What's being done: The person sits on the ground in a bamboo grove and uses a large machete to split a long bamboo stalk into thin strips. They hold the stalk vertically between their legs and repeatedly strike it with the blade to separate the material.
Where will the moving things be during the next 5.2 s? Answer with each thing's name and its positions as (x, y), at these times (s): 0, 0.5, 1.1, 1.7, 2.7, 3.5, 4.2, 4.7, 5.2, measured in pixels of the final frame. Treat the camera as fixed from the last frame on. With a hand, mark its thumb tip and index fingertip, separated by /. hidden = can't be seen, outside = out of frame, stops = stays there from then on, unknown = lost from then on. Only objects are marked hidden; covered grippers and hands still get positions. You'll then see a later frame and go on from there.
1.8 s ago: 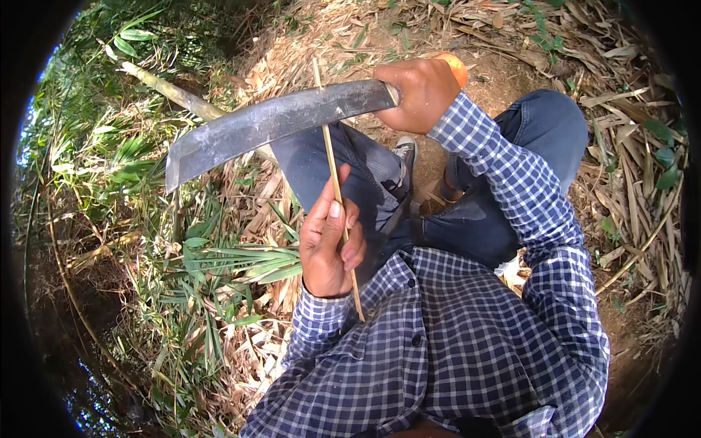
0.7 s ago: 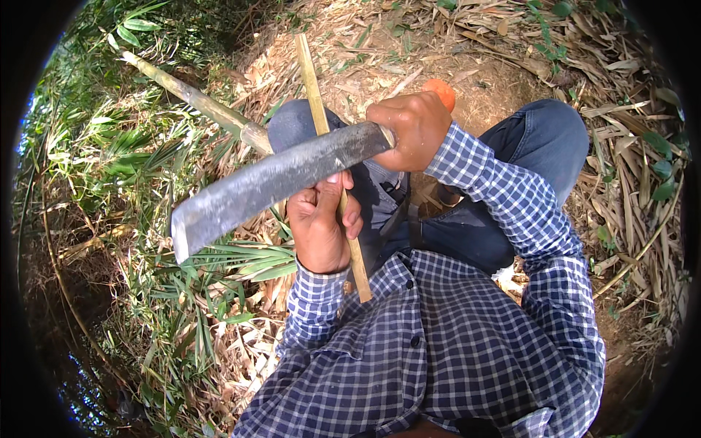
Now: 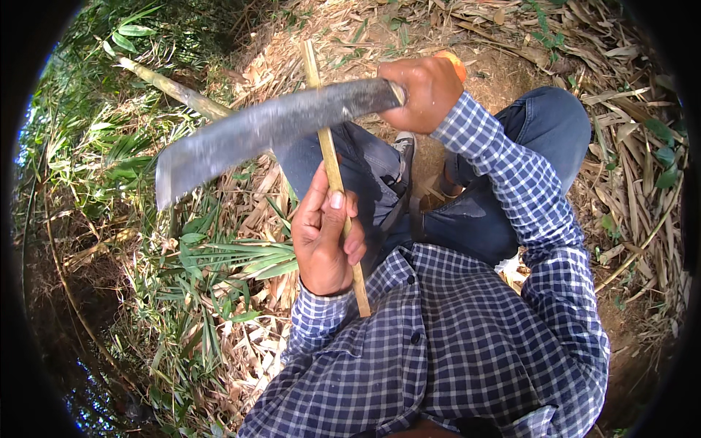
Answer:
machete with orange handle: (310, 109) (311, 106) (312, 148) (314, 139) (310, 108) (320, 70) (311, 155) (313, 138) (317, 66)
flat bamboo strip: (335, 182) (341, 180) (325, 158) (331, 168) (340, 183) (344, 192) (333, 168) (335, 181) (354, 201)
left hand: (339, 194)/(330, 158) (344, 198)/(337, 163) (325, 162)/(335, 155) (333, 174)/(330, 151) (344, 197)/(333, 163) (349, 211)/(340, 177) (329, 168)/(340, 170) (333, 183)/(330, 151) (354, 210)/(349, 179)
right hand: (374, 105)/(387, 92) (378, 101)/(382, 87) (371, 128)/(382, 111) (377, 123)/(385, 107) (380, 111)/(386, 94) (382, 78)/(393, 66) (362, 133)/(376, 116) (369, 128)/(384, 112) (391, 76)/(397, 58)

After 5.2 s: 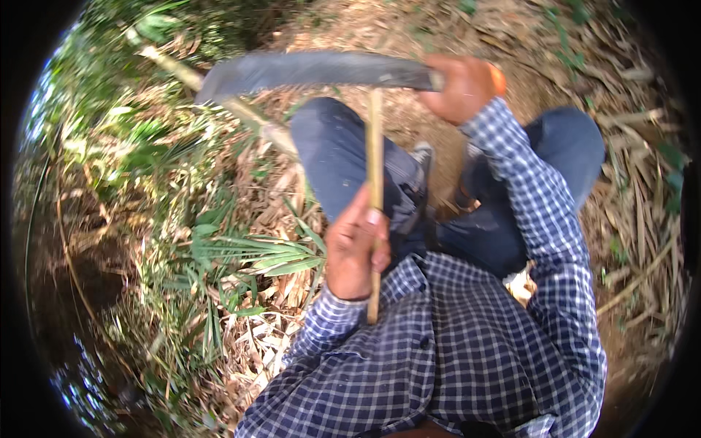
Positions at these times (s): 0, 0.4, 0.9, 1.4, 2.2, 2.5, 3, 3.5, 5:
machete with orange handle: (350, 68) (398, 30) outside outside outside outside outside (299, 64) (326, 105)
flat bamboo strip: (376, 203) (348, 163) (274, 152) (356, 266) hidden hidden hidden hidden hidden
grooved bamboo strip with frayed end: hidden hidden hidden hidden hidden hidden hidden (303, 113) (325, 143)
left hand: (375, 212)/(373, 181) (351, 168)/(338, 138) (285, 164)/(278, 152) (328, 191)/(319, 179) (324, 176)/(317, 177) (322, 181)/(316, 185) (315, 180)/(310, 188) (301, 104)/(313, 104) (335, 136)/(338, 133)
right hand: (422, 86)/(428, 69) (432, 87)/(439, 94) (389, 61)/(392, 74) (439, 42)/(438, 55) (416, 39)/(417, 50) (418, 44)/(420, 65) (426, 37)/(430, 53) (367, 73)/(376, 61) (384, 98)/(392, 87)

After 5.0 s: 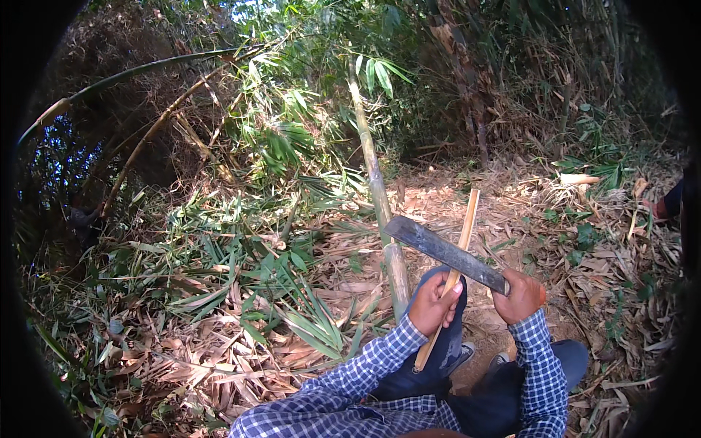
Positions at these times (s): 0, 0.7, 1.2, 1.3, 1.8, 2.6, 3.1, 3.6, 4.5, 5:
machete with orange handle: (466, 264) (452, 253) (469, 240) (455, 268) (499, 220) (464, 261) (465, 269) (457, 274) stops
grooved bamboo strip with frayed end: (450, 284) (442, 269) (450, 281) (450, 281) (446, 286) (454, 290) (457, 291) (457, 295) (456, 294) (455, 300)
left hand: (460, 284)/(459, 285) (442, 272)/(444, 285) (446, 286)/(448, 297) (448, 283)/(450, 294) (443, 290)/(443, 301) (454, 295)/(455, 300) (458, 299)/(459, 299) (458, 305)/(461, 290) (455, 295)/(464, 299) (453, 307)/(462, 305)
right hand: (496, 285)/(504, 282) (491, 268)/(504, 262) (503, 269)/(516, 264) (498, 276)/(509, 269) (516, 260)/(525, 259) (496, 280)/(511, 275) (498, 282)/(511, 277) (492, 285)/(504, 283) (488, 288)/(500, 284) (492, 283)/(504, 277)

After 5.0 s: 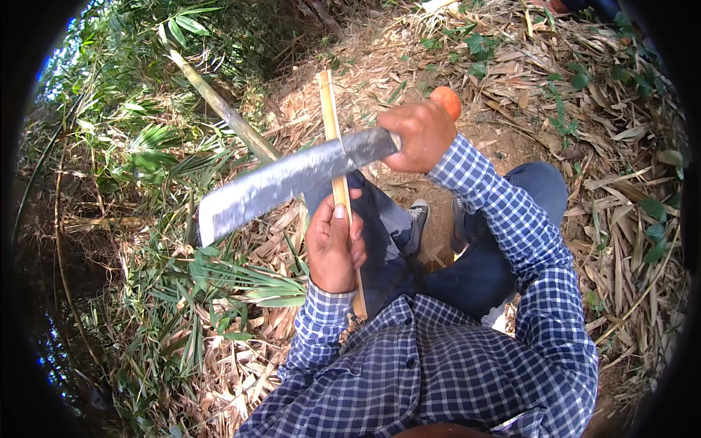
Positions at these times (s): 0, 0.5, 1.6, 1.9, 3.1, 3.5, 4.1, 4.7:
machete with orange handle: (331, 160) (330, 130) (331, 123) (329, 160) (330, 186) (340, 141) (328, 171) (332, 151)
left hand: (342, 205)/(355, 193) (339, 202)/(355, 185) (332, 202)/(340, 185) (342, 200)/(346, 185) (350, 206)/(346, 184) (353, 219)/(342, 190) (343, 212)/(344, 188) (343, 221)/(347, 195)
right hand: (376, 146)/(388, 131) (389, 135)/(399, 123) (389, 126)/(402, 119) (378, 149)/(389, 136) (372, 167)/(383, 149) (388, 135)/(398, 125) (378, 155)/(392, 143) (389, 142)/(400, 130)

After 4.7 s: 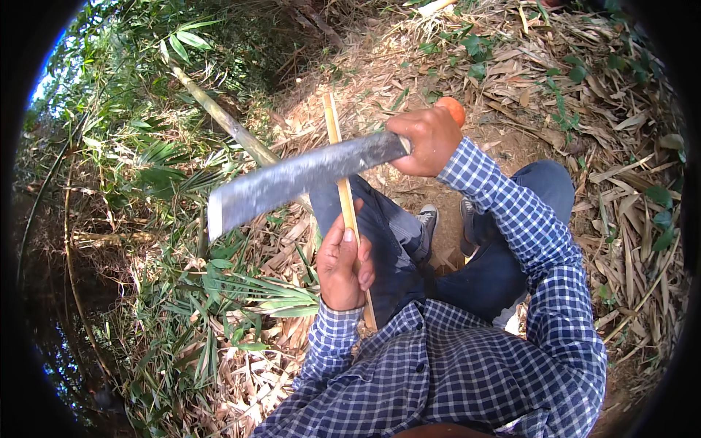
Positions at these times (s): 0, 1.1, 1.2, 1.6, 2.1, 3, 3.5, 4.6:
machete with orange handle: (337, 161) (337, 132) (338, 141) (345, 163) (351, 139) (363, 92) (347, 100) (367, 175)
grooved bamboo strip with frayed end: (348, 210) (345, 202) (344, 199) (353, 193) (350, 196) (353, 190) (349, 183) (363, 209)
left hand: (351, 229)/(354, 204) (347, 221)/(337, 190) (347, 221)/(337, 191) (355, 217)/(345, 185) (354, 216)/(339, 188) (353, 180)/(352, 161) (344, 175)/(343, 171) (358, 205)/(369, 211)
right hand: (392, 149)/(403, 136) (391, 146)/(401, 132) (391, 146)/(401, 132) (392, 155)/(398, 141) (391, 141)/(403, 133) (406, 128)/(411, 125) (392, 133)/(396, 130) (402, 180)/(413, 168)

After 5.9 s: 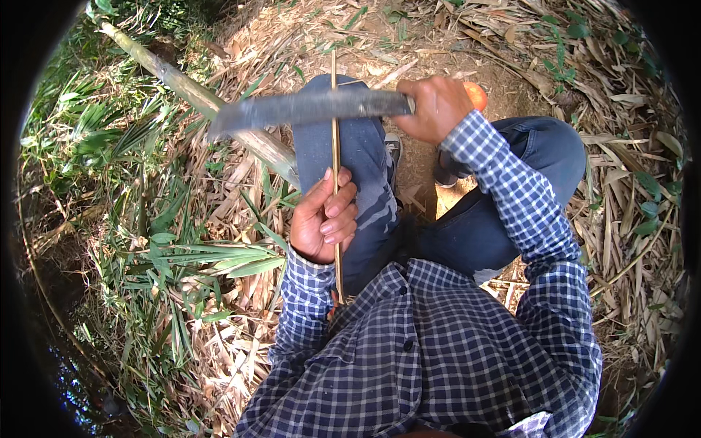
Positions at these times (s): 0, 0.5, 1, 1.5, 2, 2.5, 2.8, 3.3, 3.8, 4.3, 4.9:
machete with orange handle: (345, 104) (342, 152) (345, 77) (337, 98) (336, 155) (335, 106) (342, 69) (346, 27) hidden outside outside
grooved bamboo strip with frayed end: (336, 180) (332, 183) (335, 188) (331, 187) (331, 189) (330, 191) (331, 190) (367, 167) (382, 98) (396, 29) (370, 113)
right hand: (393, 111)/(402, 100) (383, 144)/(392, 128) (390, 97)/(396, 89) (386, 110)/(394, 101) (376, 147)/(384, 132) (379, 116)/(389, 106) (387, 86)/(395, 74) (376, 91)/(383, 105) (405, 19)/(409, 35) (407, 12)/(412, 27) (381, 43)/(384, 56)

